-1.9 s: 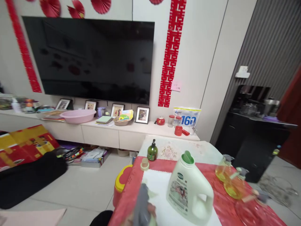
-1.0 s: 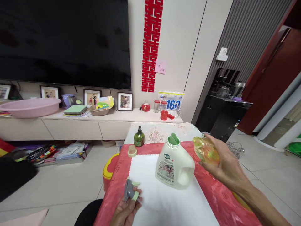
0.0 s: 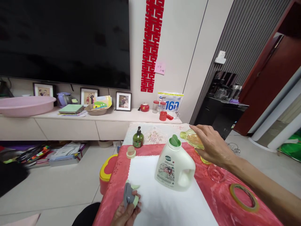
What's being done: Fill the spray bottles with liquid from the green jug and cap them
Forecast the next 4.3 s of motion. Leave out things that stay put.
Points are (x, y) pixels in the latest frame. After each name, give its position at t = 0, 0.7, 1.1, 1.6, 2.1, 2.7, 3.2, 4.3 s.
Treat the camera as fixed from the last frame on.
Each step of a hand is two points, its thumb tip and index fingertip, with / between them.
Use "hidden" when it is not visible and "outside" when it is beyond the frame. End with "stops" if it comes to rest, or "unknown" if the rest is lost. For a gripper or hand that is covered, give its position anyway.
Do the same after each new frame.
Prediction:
pale yellow spray bottle: (194, 139) (191, 136) (190, 136) (190, 135) (190, 134) (191, 132) (191, 131) (189, 128)
right hand: (199, 144)/(190, 128) (200, 141)/(188, 126) (201, 140)/(188, 126) (202, 138)/(187, 125) (203, 137)/(187, 124) (205, 135)/(189, 123) (204, 133)/(188, 123) (198, 127)/(184, 124)

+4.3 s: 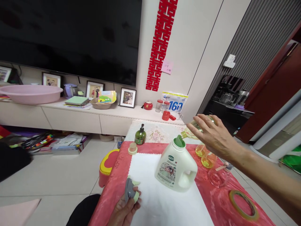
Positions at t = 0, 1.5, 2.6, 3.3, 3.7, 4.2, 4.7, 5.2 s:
pale yellow spray bottle: (195, 130) (178, 210) (154, 223) (153, 225) outside outside outside outside
grey and green spray head: (131, 190) (120, 182) (129, 194) (134, 199) (134, 200) (134, 199) (138, 200) (148, 209)
left hand: (134, 197)/(134, 188) (124, 184)/(122, 184) (140, 205)/(137, 193) (142, 209)/(141, 198) (142, 211)/(141, 198) (138, 216)/(139, 200) (146, 215)/(140, 201) (153, 221)/(147, 205)
right hand: (205, 130)/(191, 126) (184, 219)/(176, 192) outside/(154, 198) outside/(154, 199) outside/(151, 199) outside/(152, 201) outside/(155, 202) outside/(154, 210)

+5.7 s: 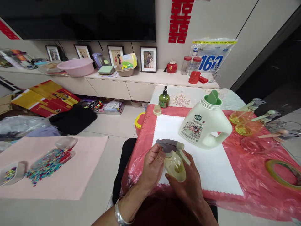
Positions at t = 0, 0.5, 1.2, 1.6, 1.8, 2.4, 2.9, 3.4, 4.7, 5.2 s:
pale yellow spray bottle: (175, 166) (175, 165) (173, 160) (172, 164) (172, 163) (175, 163) (171, 160) (173, 161) (173, 164) (175, 163)
grey and green spray head: (169, 146) (167, 143) (171, 146) (177, 152) (177, 151) (178, 154) (180, 153) (181, 154) (180, 154) (179, 155)
left hand: (166, 151)/(169, 145) (169, 151)/(168, 143) (166, 150)/(168, 147) (171, 153)/(172, 151) (172, 153)/(173, 152) (174, 158)/(173, 153) (178, 159)/(171, 151) (175, 157)/(176, 151) (172, 155)/(178, 149) (169, 153)/(176, 149)
right hand: (172, 170)/(177, 153) (172, 171)/(177, 150) (168, 166)/(173, 150) (173, 158)/(173, 144) (173, 156)/(170, 146) (172, 157)/(174, 150) (176, 161)/(173, 149) (179, 159)/(175, 149) (177, 159)/(174, 151) (175, 160)/(175, 151)

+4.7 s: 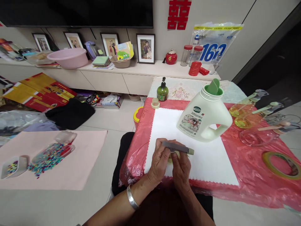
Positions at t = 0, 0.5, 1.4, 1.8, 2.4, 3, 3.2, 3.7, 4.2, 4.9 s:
left hand: (169, 148)/(175, 142) (166, 146)/(174, 142) (172, 153)/(172, 145) (168, 150)/(172, 144) (168, 151)/(172, 144) (167, 149)/(171, 144) (167, 149)/(171, 144) (173, 154)/(174, 144) (170, 151)/(174, 143) (168, 149)/(174, 144)

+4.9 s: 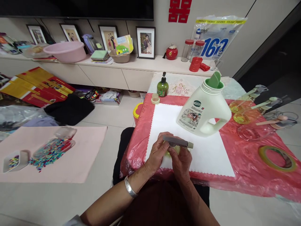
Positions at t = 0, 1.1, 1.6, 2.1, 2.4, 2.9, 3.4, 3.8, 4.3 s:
pale yellow spray bottle: (171, 152) (172, 152) (173, 152) (169, 153) (159, 140) (156, 140) (167, 90) (175, 88) hidden
grey and green spray head: (177, 142) (178, 143) (179, 143) (179, 146) (162, 122) (169, 122) (174, 69) (179, 72) hidden
left hand: (168, 142)/(174, 138) (169, 141)/(174, 139) (170, 142)/(176, 140) (177, 161)/(170, 138) (166, 150)/(159, 131) (162, 151)/(157, 128) (155, 139)/(154, 129) (154, 143)/(156, 133) (154, 142)/(159, 135)
right hand: (170, 145)/(171, 137) (172, 147)/(170, 141) (173, 147)/(170, 143) (170, 152)/(171, 142) (179, 143)/(178, 135) (171, 120)/(168, 121) (179, 65)/(181, 70) (172, 72)/(177, 68) unknown

